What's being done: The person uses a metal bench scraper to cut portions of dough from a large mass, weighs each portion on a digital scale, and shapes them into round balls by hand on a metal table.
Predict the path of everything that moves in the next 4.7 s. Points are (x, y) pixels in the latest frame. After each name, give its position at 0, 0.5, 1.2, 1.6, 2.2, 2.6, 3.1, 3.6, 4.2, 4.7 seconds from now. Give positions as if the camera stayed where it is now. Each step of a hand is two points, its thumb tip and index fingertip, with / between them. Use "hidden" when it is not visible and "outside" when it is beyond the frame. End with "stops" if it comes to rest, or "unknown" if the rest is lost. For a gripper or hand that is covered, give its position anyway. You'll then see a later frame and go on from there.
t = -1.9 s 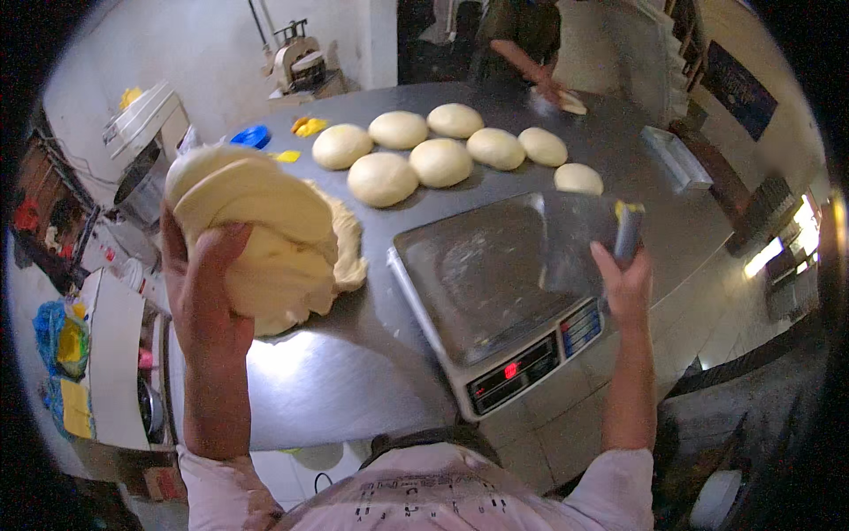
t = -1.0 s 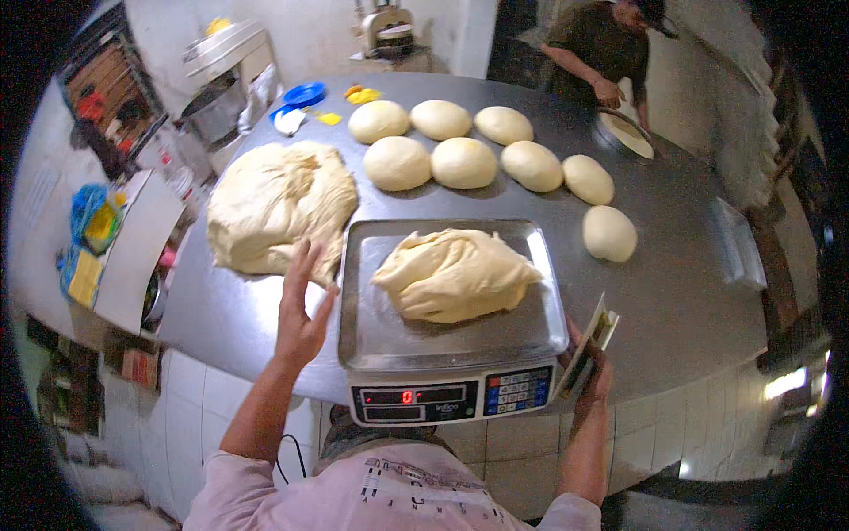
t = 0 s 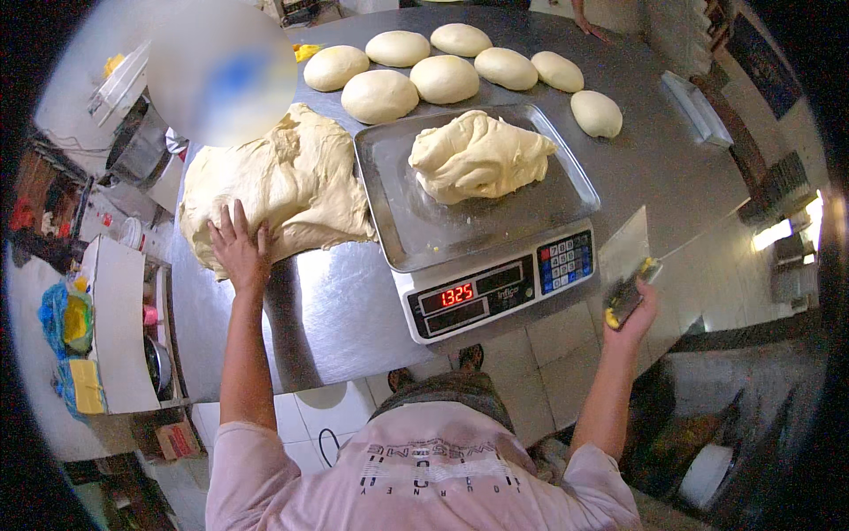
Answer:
metal bench scraper: (626, 265) (294, 182) (214, 274) (525, 93) (676, 229) (671, 239) (663, 287) (656, 268) (680, 258) (648, 268)
small scrap of dough: hidden hidden (250, 325) (326, 127) hidden hidden hidden hidden hidden hidden
left hand: (261, 226)/(235, 201) (257, 281)/(248, 267) (262, 353)/(246, 348) (333, 161)/(295, 121) (324, 150)/(303, 110) (287, 183)/(278, 168) (518, 110)/(495, 104) (506, 117)/(492, 102) (293, 215)/(269, 189) (310, 220)/(304, 208)
right hand: (645, 279)/(635, 267) (331, 201)/(319, 122) (239, 263)/(191, 242) (540, 107)/(561, 60) (689, 240)/(704, 228) (687, 258)/(682, 247) (677, 297)/(678, 288) (673, 279)/(673, 270) (694, 275)/(688, 269) (667, 291)/(666, 271)

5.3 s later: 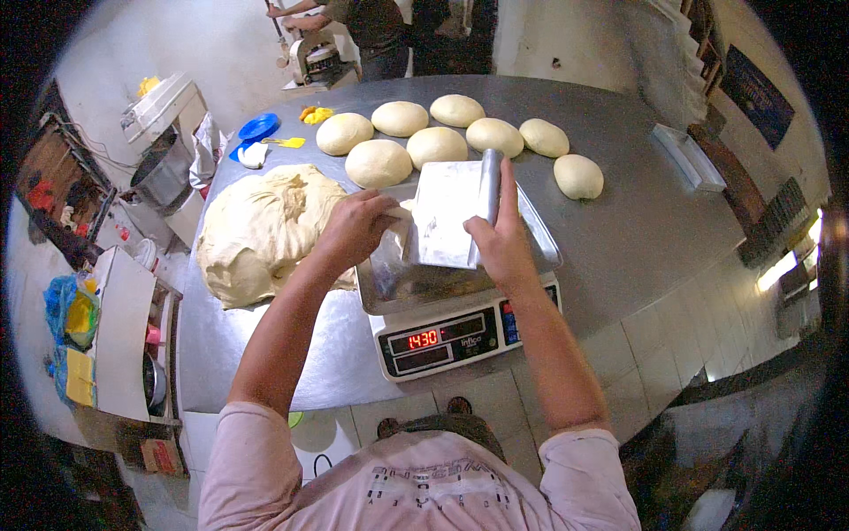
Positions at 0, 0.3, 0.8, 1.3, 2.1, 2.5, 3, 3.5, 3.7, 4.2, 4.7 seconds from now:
metal bench scraper: (456, 212) (383, 267) (522, 254) (597, 283) (508, 254) (429, 232) (320, 358) (303, 364) (310, 348) (311, 361) (311, 361)
portion of dough: (407, 228) (407, 228) (407, 228) (407, 228) (407, 228) (407, 228) (407, 228) (407, 228) (407, 228) (460, 219) (579, 160)
small scrap of dough: (397, 212) (377, 196) hidden hidden hidden hidden hidden hidden hidden hidden hidden
left hand: (389, 221)/(391, 210) (373, 197)/(372, 186) (244, 266)/(234, 258) (355, 232)/(355, 221) (402, 227)/(405, 213) (387, 210)/(384, 203) (251, 245)/(232, 226) (245, 262)/(239, 256) (248, 271)/(233, 256) (360, 293)/(353, 289) (421, 288)/(420, 265)
right hand: (468, 228)/(504, 169) (391, 288)/(412, 221) (551, 279)/(586, 218) (620, 301)/(634, 264) (532, 275)/(565, 216) (435, 250)/(476, 192) (345, 380)/(337, 302) (310, 378)/(326, 318) (319, 361)/(348, 319) (401, 233)/(403, 217) (627, 136)/(596, 117)

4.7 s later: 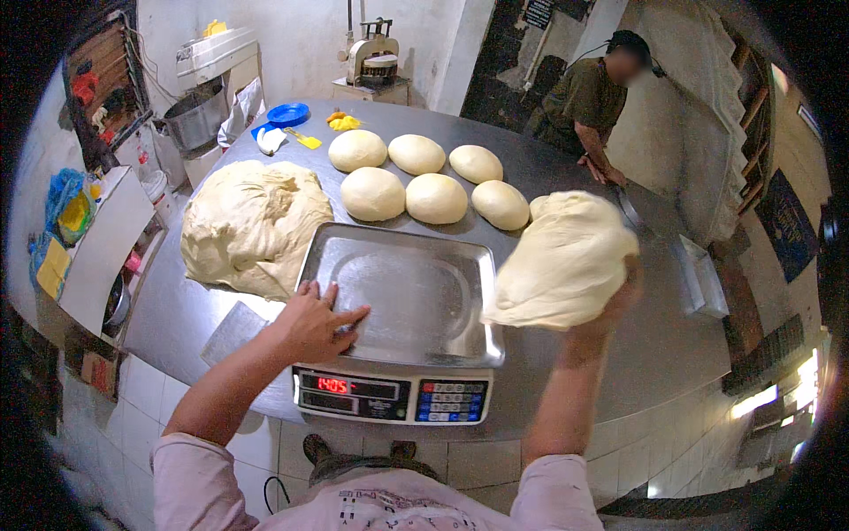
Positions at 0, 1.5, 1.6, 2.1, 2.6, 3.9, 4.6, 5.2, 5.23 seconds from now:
portion of dough: (562, 262) (692, 247) (660, 244) (567, 357) (608, 343) (578, 348) (561, 384) (589, 373) (594, 374)
left hand: (354, 336)/(366, 312) (668, 291)/(682, 259) (610, 326)/(630, 307) (524, 331)/(504, 322) (625, 317)/(617, 317) (601, 311)/(577, 307) (579, 347)/(556, 338) (618, 345)/(601, 348) (624, 347)/(608, 351)
right hand: (625, 251)/(599, 220) (696, 292)/(717, 271) (656, 319)/(669, 304) (608, 350)/(612, 339) (622, 325)/(618, 313) (637, 383)/(642, 372) (587, 355)/(579, 357) (635, 378)/(623, 368) (640, 380)/(628, 369)

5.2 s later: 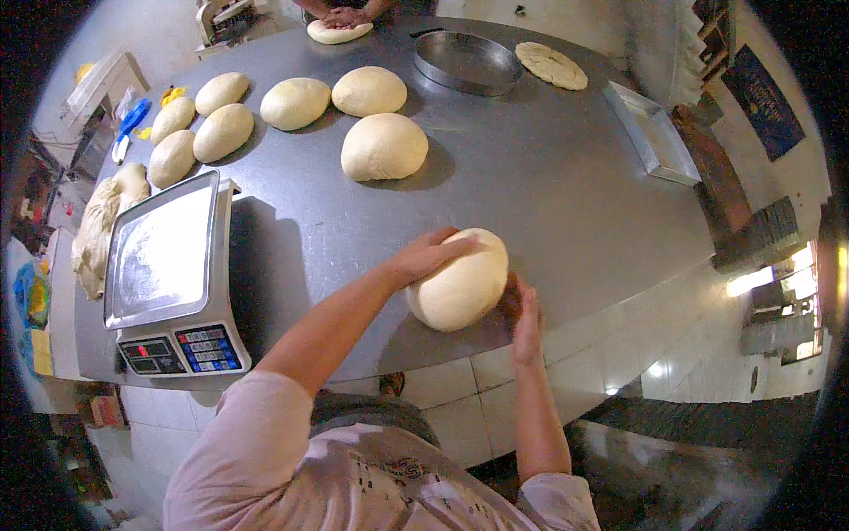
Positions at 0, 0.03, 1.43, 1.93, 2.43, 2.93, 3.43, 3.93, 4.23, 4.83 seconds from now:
metal bench scraper: (118, 349) (118, 349) (118, 349) (118, 349) (118, 349) (118, 349) (130, 342) (96, 229) (81, 218) (75, 260)
portion of dough: (458, 280) (466, 281) (418, 316) (327, 161) (295, 151) stops
left hand: (474, 238)/(468, 243) (488, 240)/(482, 245) (390, 270)/(376, 248) (270, 123)/(281, 123) (135, 392)/(137, 383) (119, 429)/(121, 424) (87, 397)/(90, 393) (85, 246)/(84, 250) (99, 237)/(91, 238) (94, 303)/(94, 289)
right hand: (525, 287)/(511, 269) (534, 290)/(521, 270) (452, 312)/(456, 280) (363, 102)/(351, 89) (335, 161)/(337, 146) (109, 371)/(107, 354) (122, 332)/(120, 306) (94, 225)/(105, 202) (85, 218)/(87, 188) (81, 257)/(76, 248)

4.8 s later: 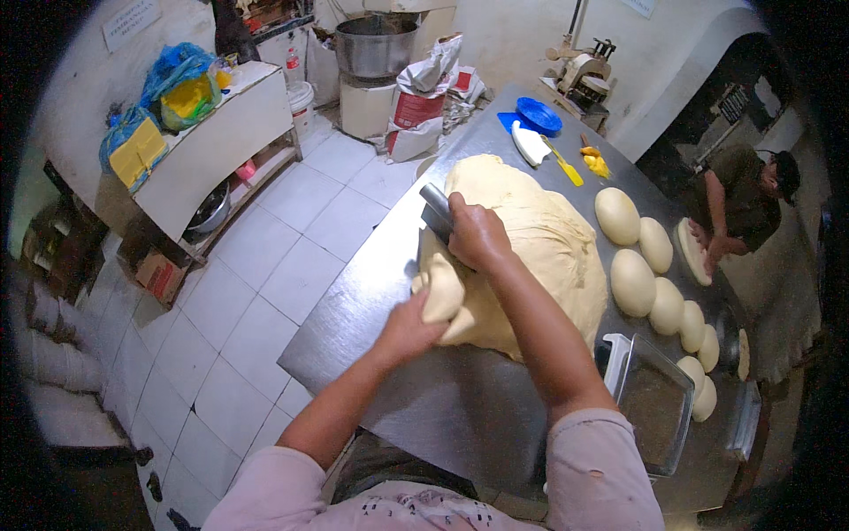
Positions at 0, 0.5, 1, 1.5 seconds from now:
metal bench scraper: (436, 216) (541, 227) (507, 294) (478, 281)
portion of dough: (442, 292) (403, 351) (431, 327) (400, 404)
left hand: (446, 323)/(434, 288) (376, 420)/(335, 360) (462, 346)/(459, 306) (365, 436)/(375, 404)
right hand: (458, 232)/(458, 209) (556, 241)/(570, 197) (523, 326)/(533, 280) (494, 298)/(500, 265)

